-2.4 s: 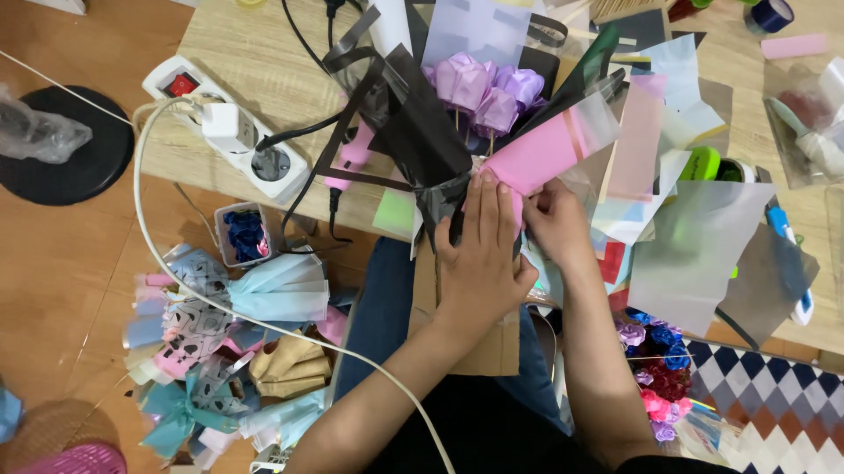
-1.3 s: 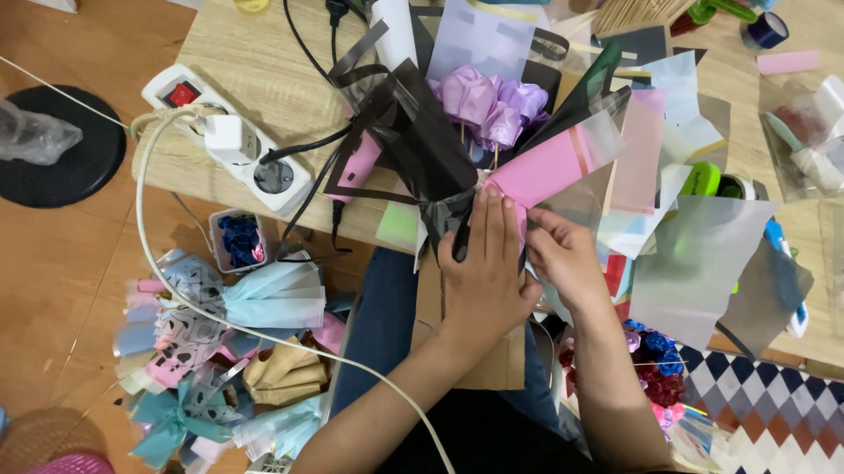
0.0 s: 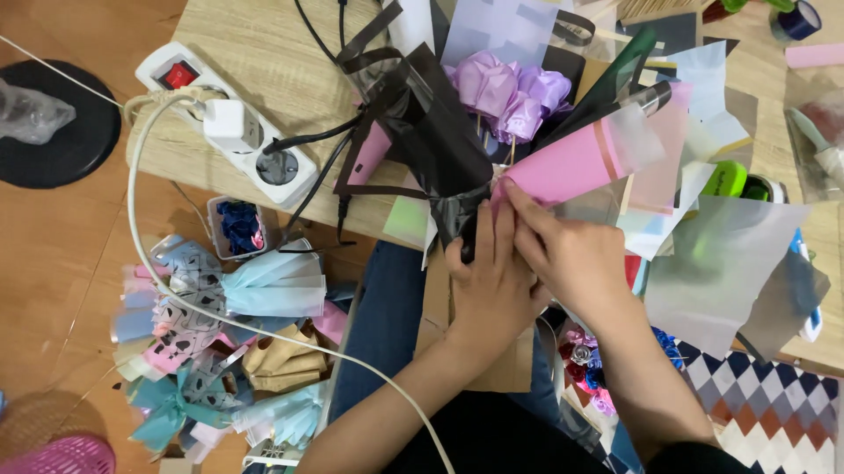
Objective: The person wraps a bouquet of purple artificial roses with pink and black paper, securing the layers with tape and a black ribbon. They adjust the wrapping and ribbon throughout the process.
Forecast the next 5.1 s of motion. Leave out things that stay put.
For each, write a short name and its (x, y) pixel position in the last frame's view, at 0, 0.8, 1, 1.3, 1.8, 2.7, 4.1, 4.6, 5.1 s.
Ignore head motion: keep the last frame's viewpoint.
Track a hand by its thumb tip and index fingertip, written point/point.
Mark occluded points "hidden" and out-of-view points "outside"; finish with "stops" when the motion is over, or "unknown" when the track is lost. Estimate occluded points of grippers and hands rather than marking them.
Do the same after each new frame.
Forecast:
bouquet of purple roses in pink and black wrap: (491, 169) (498, 171) (499, 172) (501, 173) (501, 173) (499, 170) (504, 177) (504, 180) (489, 199)
left hand: (545, 263)/(527, 219) (533, 273)/(523, 201) (539, 272)/(526, 202) (538, 272)/(525, 204) (539, 272)/(526, 204) (540, 272)/(531, 205) (526, 286)/(550, 245) (522, 299)/(535, 261) (494, 342)/(505, 299)
right hand: (522, 225)/(506, 191) (572, 220)/(572, 208) (570, 224)/(573, 225) (571, 216)/(574, 211) (577, 226)/(572, 219) (550, 213)/(553, 214) (551, 227)/(563, 201) (546, 236)/(553, 217) (529, 244)/(532, 211)

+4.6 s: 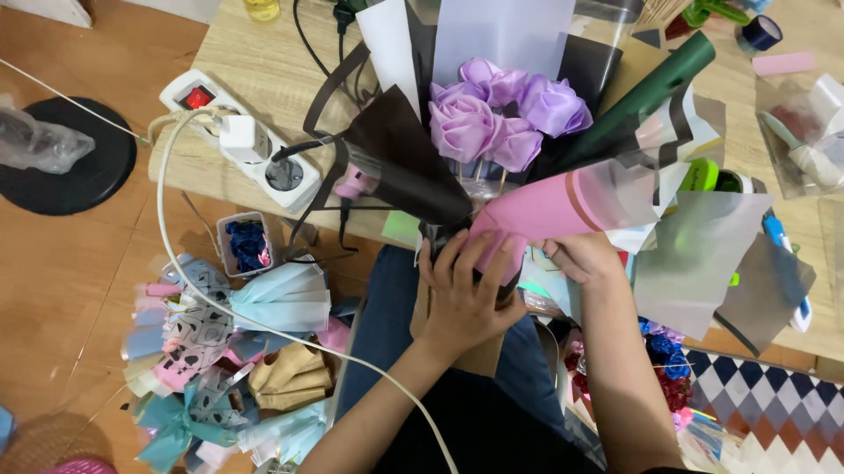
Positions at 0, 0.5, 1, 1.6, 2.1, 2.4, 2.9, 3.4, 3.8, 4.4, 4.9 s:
bouquet of purple roses in pink and black wrap: (488, 178) (472, 192) (482, 196) (492, 182) (506, 172) (500, 173) (502, 176) (503, 176) (510, 175) (495, 176) (491, 179)
frosted white wrapping sheet: (695, 261) (695, 261) (695, 261) (695, 261) (695, 261) (695, 261) (695, 261) (668, 256) (631, 246) (678, 269) (685, 271)
left hand: (507, 283)/(514, 241) (482, 321)/(485, 273) (479, 324)/(507, 280) (519, 293)/(535, 244) (546, 289)/(544, 236) (545, 260)/(546, 224) (530, 254)/(532, 224) (533, 253)/(525, 222) (540, 258)/(534, 222) (500, 257)/(530, 218) (502, 255)/(529, 220)
right hand: (533, 232)/(539, 214) (516, 237)/(517, 207) (521, 243)/(518, 232) (529, 235)/(525, 228) (533, 238)/(528, 238) (539, 233)/(534, 234) (553, 256)/(548, 224) (642, 288)/(671, 267) (548, 272)/(571, 232) (708, 283)/(697, 280) (742, 272)/(729, 299)

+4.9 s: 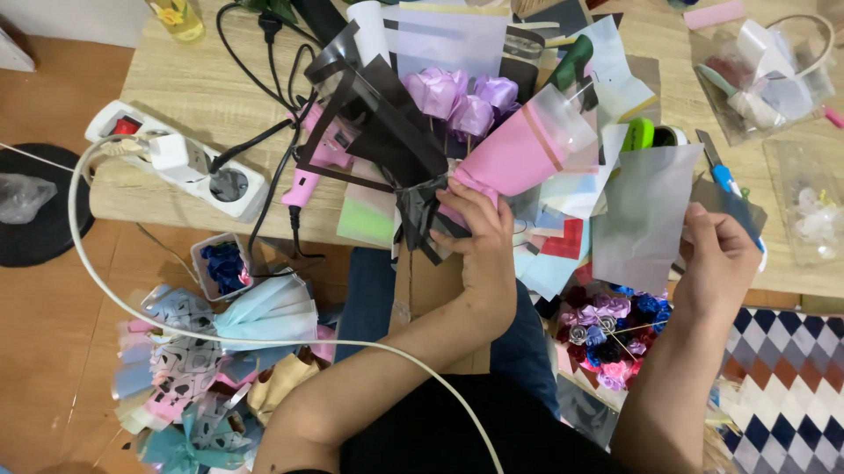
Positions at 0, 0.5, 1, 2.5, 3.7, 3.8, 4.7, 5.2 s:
strip of clear tape: hidden hidden (695, 324) (666, 270) (480, 194) (465, 176) (467, 167) (467, 166)
left hand: (469, 228)/(491, 189) (473, 230)/(491, 194) (469, 228)/(490, 193) (482, 226)/(485, 200) (494, 224)/(485, 199) (493, 219)/(479, 190) (475, 227)/(464, 188) (481, 228)/(472, 187)
right hand: (698, 209)/(689, 237) (689, 286)/(690, 302) (708, 374)/(698, 387) (677, 260)/(675, 283) (500, 199)/(498, 218) (481, 176)/(480, 193) (477, 171)/(478, 182) (457, 170)/(477, 179)

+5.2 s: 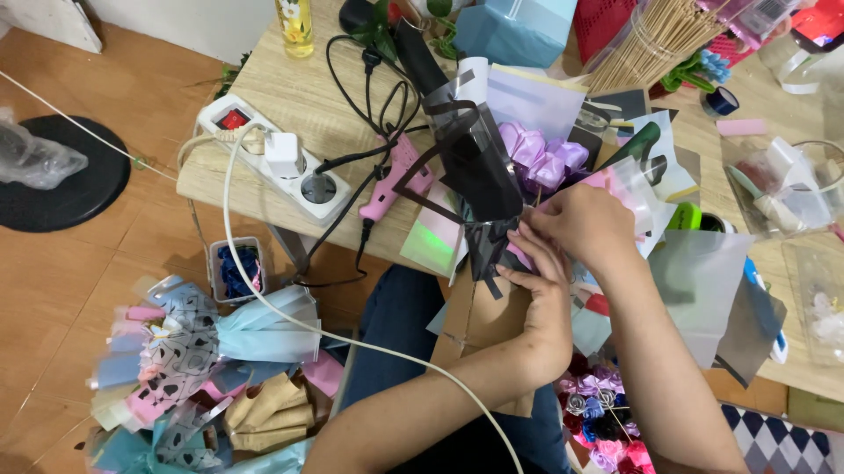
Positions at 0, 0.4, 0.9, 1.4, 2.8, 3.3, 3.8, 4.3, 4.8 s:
left hand: (534, 275)/(532, 235) (541, 274)/(538, 239) (533, 283)/(534, 234) (529, 272)/(533, 226) (541, 272)/(542, 240) (543, 286)/(570, 257) (534, 336)/(506, 262) (524, 341)/(477, 261) (513, 342)/(477, 277)
right hand: (524, 217)/(537, 229) (526, 214)/(545, 223) (537, 225)/(544, 237) (555, 243)/(554, 233) (564, 251)/(568, 268) (554, 246)/(557, 258) (559, 251)/(564, 239) (555, 250)/(561, 231) (551, 264)/(559, 246)

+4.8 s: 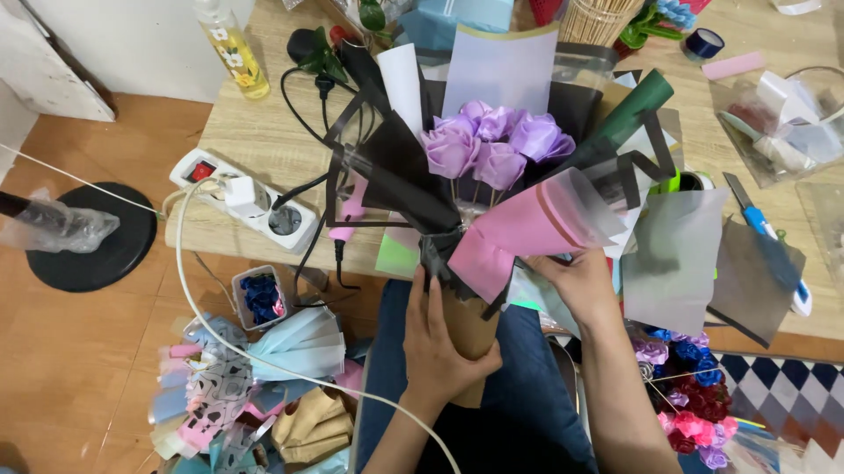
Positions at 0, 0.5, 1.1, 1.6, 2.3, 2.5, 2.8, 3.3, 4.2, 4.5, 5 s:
bouquet of purple roses in pink and black wrap: (485, 191) (478, 194) (455, 194) (475, 198) (474, 184) (471, 186) (471, 186) (465, 179) (451, 180) stops
left hand: (492, 336)/(435, 281) (487, 337)/(426, 280) (460, 350)/(384, 270) (477, 355)/(407, 271) (474, 350)/(404, 257) (476, 345)/(413, 258) (474, 348)/(409, 261) (461, 357)/(389, 257) (435, 324)/(378, 232) stops
right hand: (521, 253)/(528, 233) (514, 254)/(514, 230) (487, 244)/(512, 206) (508, 250)/(521, 206) (525, 244)/(534, 217) (502, 228)/(534, 189) (505, 234)/(528, 209) (495, 225)/(510, 232) (489, 265)/(485, 231) (483, 276)/(486, 244) (523, 261)/(515, 256)

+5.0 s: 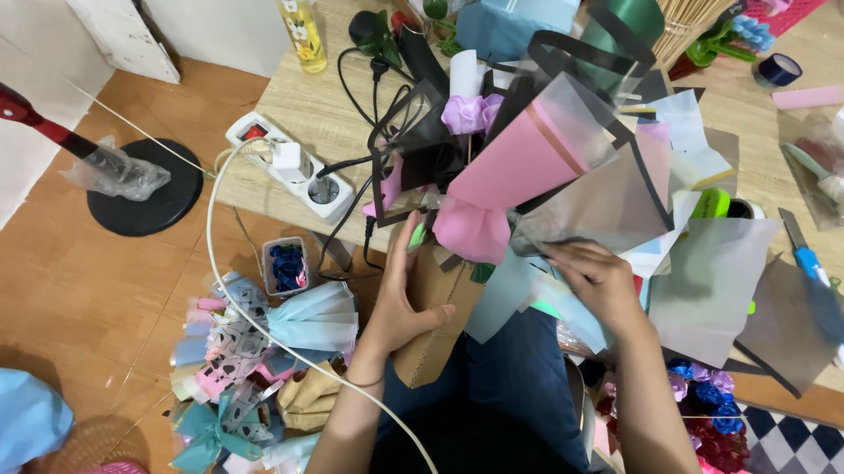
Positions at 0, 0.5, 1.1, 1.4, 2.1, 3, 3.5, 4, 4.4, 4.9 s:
bouquet of purple roses in pink and black wrap: (496, 174) (490, 172) (501, 175) (511, 187) (487, 194) (497, 201) (495, 196) (493, 185) stops
smoky translucent sheet with black border: (604, 204) (614, 207) (631, 215) (631, 215) (631, 215) hidden hidden hidden hidden hidden
left hand: (451, 307)/(412, 209) (446, 309)/(413, 213) (447, 338)/(422, 235) (431, 352)/(418, 246) (399, 357)/(409, 244) (472, 318)/(464, 236) (485, 300)/(462, 222) (514, 236)/(496, 207) (498, 219)/(495, 209) (497, 212)/(498, 205)
right hand: (550, 263)/(543, 257) (582, 266)/(586, 229) (516, 221)/(532, 197) (507, 229)/(519, 207) (508, 247)/(520, 242) (563, 292)/(560, 250) (530, 233)/(527, 204) (520, 213)/(520, 191) (499, 197)/(508, 177) (512, 184)/(517, 178)

